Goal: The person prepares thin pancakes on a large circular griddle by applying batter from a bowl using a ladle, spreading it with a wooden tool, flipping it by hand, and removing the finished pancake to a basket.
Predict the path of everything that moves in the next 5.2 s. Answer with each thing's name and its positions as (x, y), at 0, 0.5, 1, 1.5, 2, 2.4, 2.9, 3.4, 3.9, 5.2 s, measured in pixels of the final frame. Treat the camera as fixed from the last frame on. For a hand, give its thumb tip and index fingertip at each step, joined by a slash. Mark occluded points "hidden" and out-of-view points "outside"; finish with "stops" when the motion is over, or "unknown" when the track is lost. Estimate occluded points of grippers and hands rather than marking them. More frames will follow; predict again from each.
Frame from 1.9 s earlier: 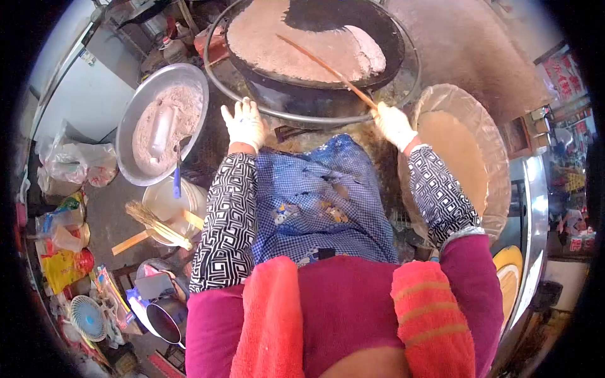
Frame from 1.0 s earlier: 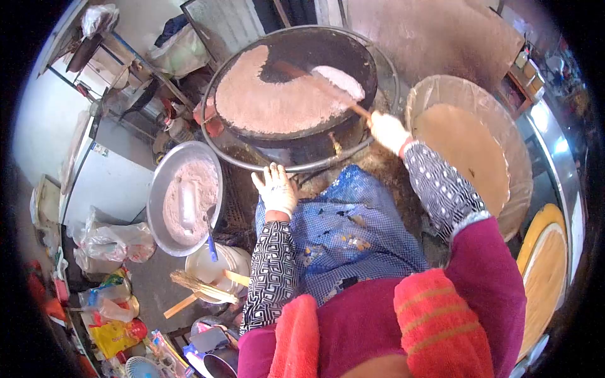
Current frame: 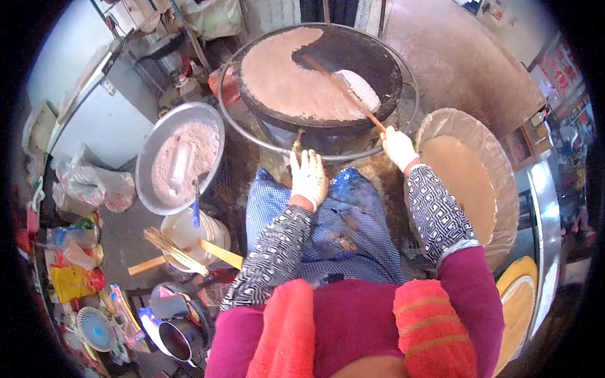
long wooden spreader stick: (348, 93) (363, 93) (355, 111) (368, 96) (356, 98) (371, 90) (349, 98) (369, 88) (365, 104) (357, 99)
large round griddle with metal ring: (320, 76) (315, 82) (315, 100) (315, 95) (314, 83) (318, 79) (318, 76) (320, 75) (316, 76) (311, 85)
left hand: (322, 173)/(317, 152) (303, 169)/(295, 150) (282, 161)/(279, 147) (278, 159)/(270, 146) (315, 170)/(314, 152) (301, 168)/(298, 152) (285, 160)/(276, 146) (265, 153)/(255, 140) (305, 167)/(300, 150) (319, 167)/(310, 151)
right hand: (383, 133)/(389, 136) (392, 132)/(397, 135) (387, 137)/(393, 140) (388, 131)/(395, 133) (393, 135)/(400, 136) (397, 129)/(402, 132) (387, 137)/(393, 137) (395, 128)/(400, 130) (390, 137)/(396, 138) (390, 142)/(395, 144)

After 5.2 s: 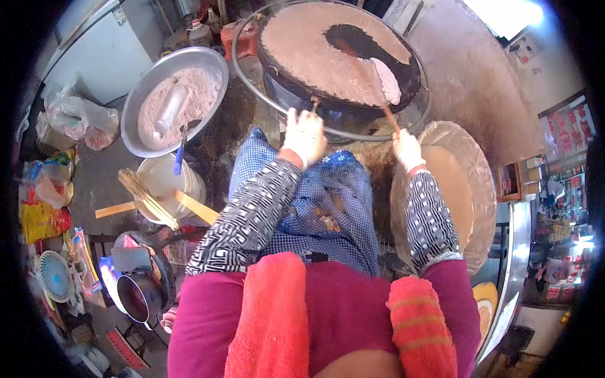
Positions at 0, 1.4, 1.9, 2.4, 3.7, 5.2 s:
long wooden spreader stick: (374, 85) (383, 79) (381, 85) (366, 79) (362, 124) (361, 85)
large round griddle with metal ring: (338, 57) (348, 54) (332, 68) (336, 62) (351, 56) (332, 58)
left hand: (323, 139)/(317, 121) (283, 118)/(279, 106) (313, 139)/(314, 122) (301, 132)/(296, 113) (299, 128)/(298, 112) (258, 104)/(258, 88)
right hand: (395, 135)/(399, 139) (399, 126)/(402, 132) (400, 131)/(405, 134) (391, 128)/(396, 132) (396, 179)/(402, 180) (399, 132)/(404, 135)

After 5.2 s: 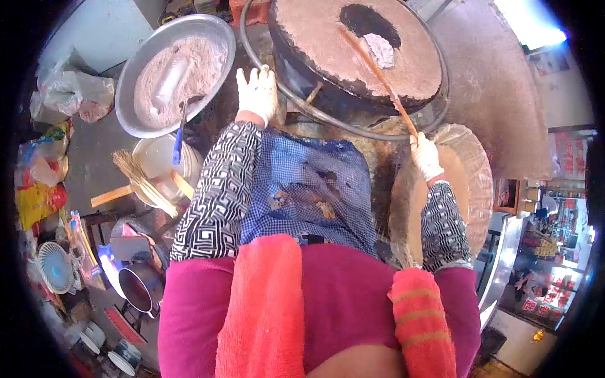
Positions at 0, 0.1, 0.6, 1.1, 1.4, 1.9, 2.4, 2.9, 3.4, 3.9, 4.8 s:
long wooden spreader stick: (382, 78) (396, 78) (382, 71) (396, 71) (397, 67) (394, 70) (387, 63) (397, 63) (401, 68) (399, 69) (405, 72)
large round griddle with metal ring: (357, 47) (358, 44) (357, 53) (358, 43) (361, 39) (359, 38) (361, 37) (361, 38) (361, 38) (367, 40) (371, 41)
left hand: (268, 89)/(269, 71) (265, 86)/(266, 68) (310, 129)/(314, 107) (294, 112)/(292, 91) (278, 94)/(277, 78) (323, 129)/(318, 110) (295, 108)/(295, 91) (268, 86)/(265, 66) (334, 137)/(338, 118) (306, 120)/(300, 98) (311, 130)/(308, 106)
right hand: (414, 136)/(418, 139) (417, 133)/(422, 136) (413, 125)/(417, 129) (419, 123)/(422, 129) (418, 119)/(423, 123) (415, 124)/(420, 128) (412, 117)/(417, 120) (415, 116)/(419, 120) (420, 121)/(425, 125) (418, 121)/(422, 125) (422, 124)/(423, 128)

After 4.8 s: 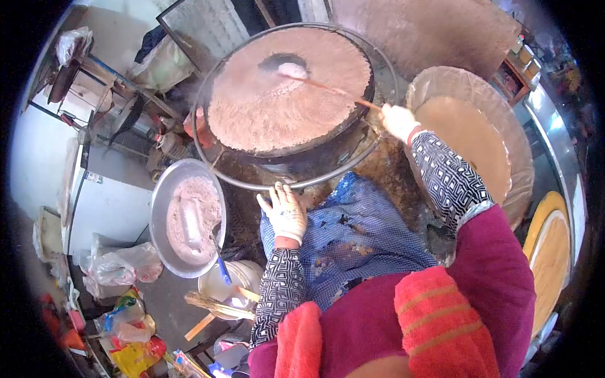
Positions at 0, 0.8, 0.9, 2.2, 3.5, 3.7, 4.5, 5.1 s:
long wooden spreader stick: (331, 89) (334, 84) (332, 92) (307, 88) (292, 120) (298, 116) (285, 116) (296, 116)
metal ladle with blue handle: (219, 255) (219, 255) (219, 255) (219, 255) (203, 216) (220, 163) (269, 127) (211, 235)
left hand: (300, 201)/(284, 185) (285, 190)/(281, 187) (275, 189)/(274, 189) (362, 198)/(349, 173) (227, 242)/(213, 233) (247, 194)/(229, 184) (278, 140)/(287, 143) (207, 250)/(211, 251)
right hand: (381, 114)/(386, 116) (383, 112)/(389, 112) (386, 117)/(392, 117) (334, 116)/(332, 109) (316, 157)/(313, 147) (325, 151)/(318, 143) (320, 148)/(315, 138) (334, 147)/(329, 138)

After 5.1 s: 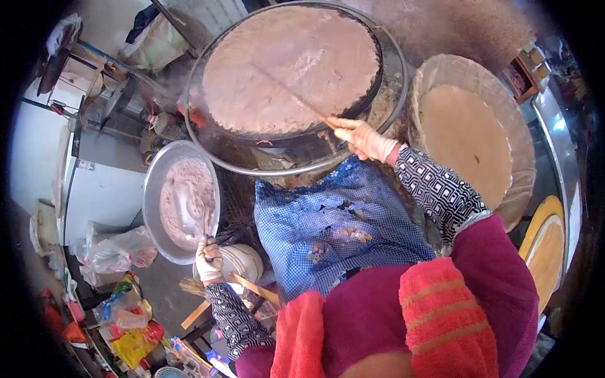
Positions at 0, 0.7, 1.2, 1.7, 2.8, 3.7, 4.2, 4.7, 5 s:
long wooden spreader stick: (296, 97) (292, 106) (289, 113) hidden (278, 108) (301, 108) (350, 55) (363, 43) (338, 102)
left hand: (200, 238)/(204, 240) (240, 178)/(237, 160) (328, 171)/(320, 168) (264, 203)/(246, 181) (318, 169)/(314, 163) (320, 172)/(315, 164) (268, 173)/(266, 170) (227, 167)/(228, 165) (223, 163)/(222, 162)
right hand: (336, 133)/(330, 122) (368, 92)/(365, 84) (338, 157)/(330, 143) (329, 157)/(321, 144) (331, 139)/(319, 123) (349, 148)/(348, 138) (386, 89)/(378, 74) (385, 74)/(383, 66) (390, 146)/(384, 136)

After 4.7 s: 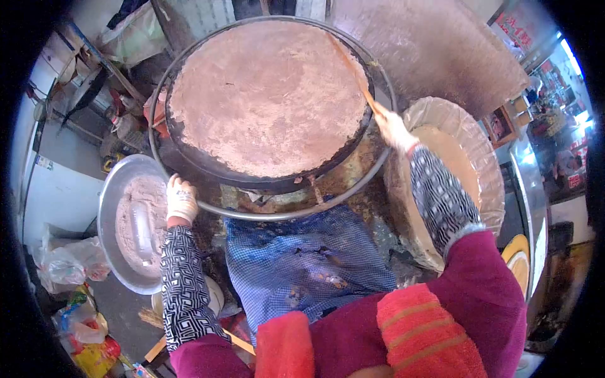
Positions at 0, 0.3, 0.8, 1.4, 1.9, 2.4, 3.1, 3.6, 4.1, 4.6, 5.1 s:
long wooden spreader stick: (355, 76) (321, 139) (357, 54) (211, 304) (213, 327) stops
large round griddle with metal ring: (269, 100) (269, 101) (248, 128) (301, 264) stops
left hand: (191, 196)/(193, 194) (187, 192)/(186, 190) (312, 249)/(301, 239) outside outside outside outside outside outside outside outside
right hand: (376, 115)/(374, 105) (380, 202)/(372, 188) (386, 108)/(384, 90) (226, 334)/(204, 326) (247, 337)/(247, 330) (274, 313)/(268, 315) (277, 309)/(271, 313) (277, 306)/(270, 311) (276, 299)/(270, 306) (277, 302)/(271, 308) (270, 309)/(266, 315)

